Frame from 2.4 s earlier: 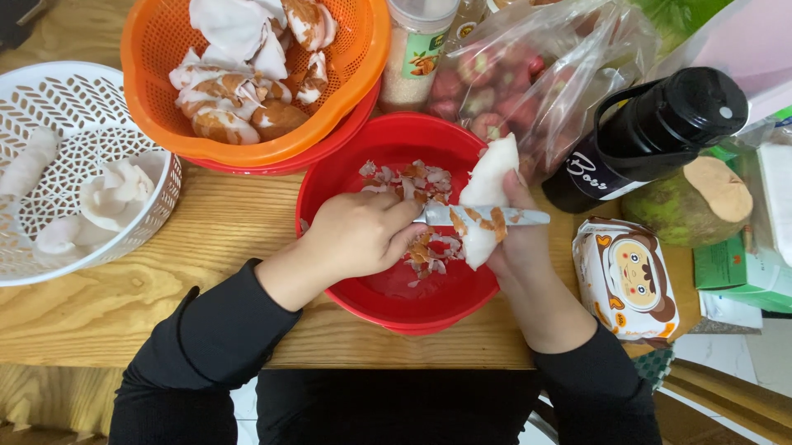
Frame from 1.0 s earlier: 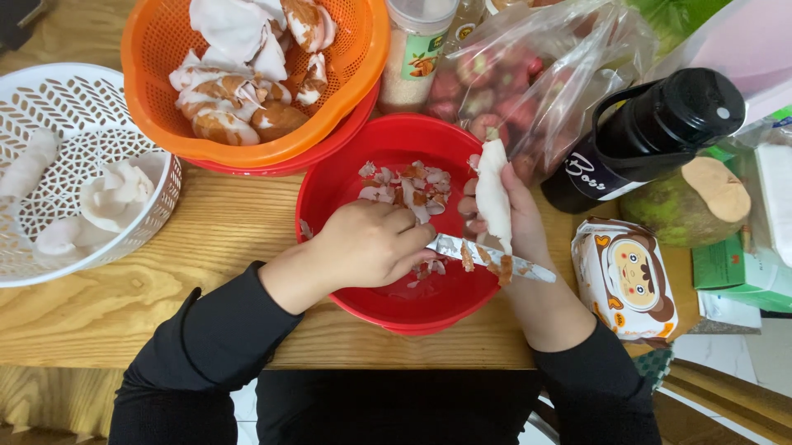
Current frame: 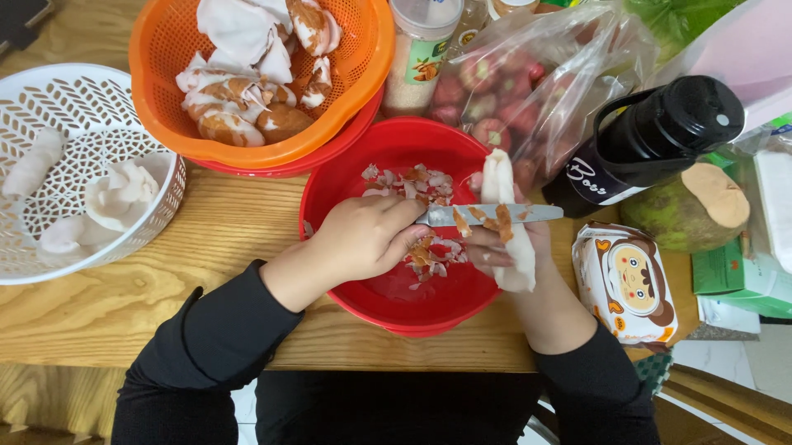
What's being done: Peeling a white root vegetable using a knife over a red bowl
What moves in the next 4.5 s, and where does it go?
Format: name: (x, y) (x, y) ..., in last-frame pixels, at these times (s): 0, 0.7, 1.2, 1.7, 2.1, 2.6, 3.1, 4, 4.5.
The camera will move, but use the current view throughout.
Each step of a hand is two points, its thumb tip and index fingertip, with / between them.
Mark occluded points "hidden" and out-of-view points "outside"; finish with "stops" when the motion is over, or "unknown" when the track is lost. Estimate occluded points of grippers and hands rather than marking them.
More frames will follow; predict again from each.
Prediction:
small steel knife: (460, 215) (456, 211) (462, 218) (459, 212) (464, 218) (466, 223) (457, 208) (456, 209) (445, 191)
long white peeled piece: (506, 222) (489, 226) (469, 235) (498, 229) (480, 240) (468, 245) (489, 228) (477, 248) (479, 250)
left hand: (422, 231)/(419, 219) (422, 227)/(417, 213) (423, 233)/(420, 218) (420, 228)/(418, 213) (425, 232)/(420, 220) (425, 236)/(422, 221) (417, 227)/(415, 213) (420, 225)/(418, 213) (412, 212)/(411, 202)
right hand: (518, 190)/(475, 182) (489, 206)/(464, 193) (457, 229)/(454, 191) (513, 194)/(483, 209) (491, 208)/(464, 232) (450, 221)/(449, 229) (513, 183)/(485, 222) (470, 218)/(466, 242) (481, 228)/(449, 230)

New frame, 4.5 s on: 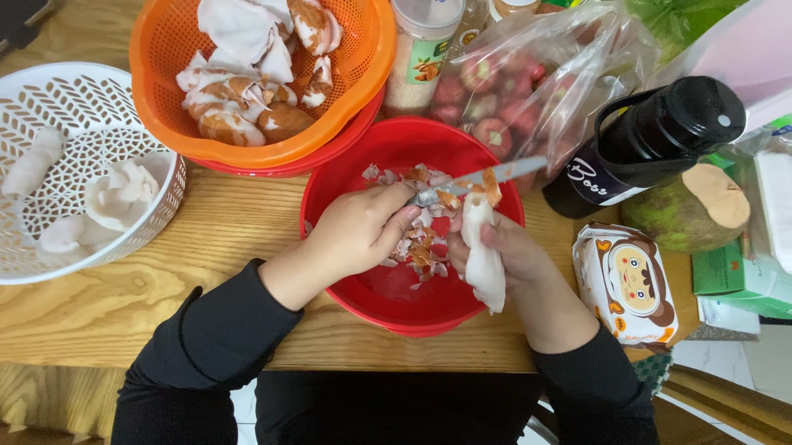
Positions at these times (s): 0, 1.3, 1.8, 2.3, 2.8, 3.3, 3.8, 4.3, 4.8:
small steel knife: (448, 190) (457, 209) (451, 198) (436, 170) (385, 159) (398, 170) stops
long white peeled piece: (481, 250) (472, 246) (465, 243) (475, 245) (469, 231) (464, 224) (499, 216) (460, 213) (467, 220)
left hand: (415, 211)/(415, 201) (421, 225)/(416, 214) (417, 217)/(415, 206) (408, 198)/(406, 190) (365, 191)/(361, 181) (373, 198)/(371, 182) stops
right hand: (484, 228)/(452, 229) (461, 220)/(455, 217) (459, 225)/(453, 210) (456, 250)/(472, 227) (465, 180)/(444, 205) (473, 192)/(433, 190) (535, 166)/(461, 182) (461, 190)/(436, 200) (479, 205)/(428, 185)

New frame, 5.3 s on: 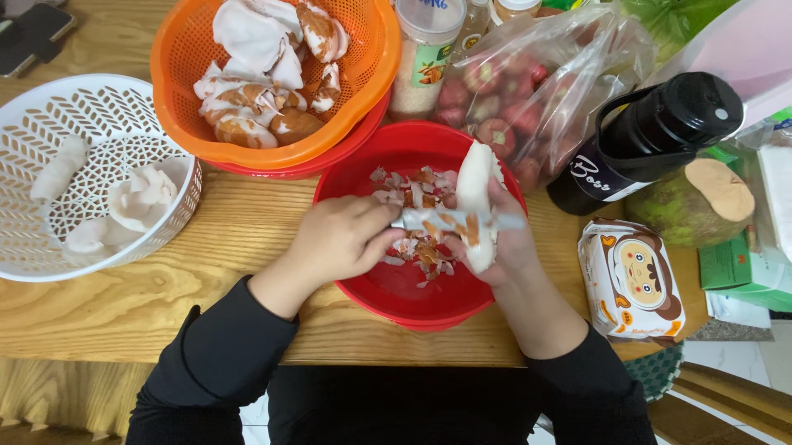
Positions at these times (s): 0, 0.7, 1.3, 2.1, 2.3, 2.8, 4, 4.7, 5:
small steel knife: (428, 220) (413, 186) (409, 182) (403, 175) (397, 169) hidden (409, 189) (439, 192) (440, 200)
long white peeled piece: (478, 205) (489, 203) (401, 127) (107, 179) stops
small white piece with brown skin: (327, 89) (327, 89) (327, 89) (327, 89) (327, 89) (327, 89) (474, 168) (476, 184) (482, 176)
left hand: (401, 233)/(400, 213) (389, 212)/(386, 191) (417, 209)/(412, 220) (390, 200)/(381, 189) (380, 196)/(378, 175) (394, 210)/(384, 192) (396, 213)/(394, 187) (416, 213)/(415, 186) (414, 220)/(415, 197)
right hand: (492, 180)/(450, 180) (520, 173)/(472, 170) (372, 209)/(331, 151) (382, 218)/(388, 220) (422, 263)/(408, 207) (310, 117)/(310, 124) (480, 137)/(481, 149) (466, 199)/(467, 192) (480, 187)/(474, 178)

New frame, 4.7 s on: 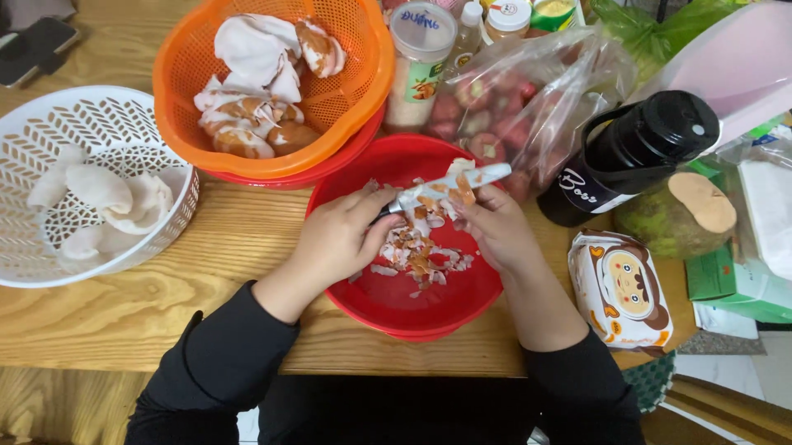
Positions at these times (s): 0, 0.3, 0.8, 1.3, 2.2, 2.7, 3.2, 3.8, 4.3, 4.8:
small steel knife: (421, 195) (422, 204) (421, 202) (422, 199) (419, 193) (420, 193) (426, 203) (429, 210) (424, 204) (424, 206)
left hand: (398, 218)/(396, 190) (396, 225)/(397, 202) (393, 222)/(392, 201) (393, 221)/(392, 197) (389, 217)/(390, 195) (389, 219)/(391, 194) (394, 225)/(395, 203) stops
right hand: (451, 201)/(452, 194) (464, 188)/(458, 180) (452, 203)/(449, 189) (464, 202)/(459, 185) (461, 202)/(458, 203) (465, 195)/(455, 192) (461, 196)/(459, 179) (458, 212)/(446, 186) (450, 198)/(451, 177) (438, 209)/(436, 186)

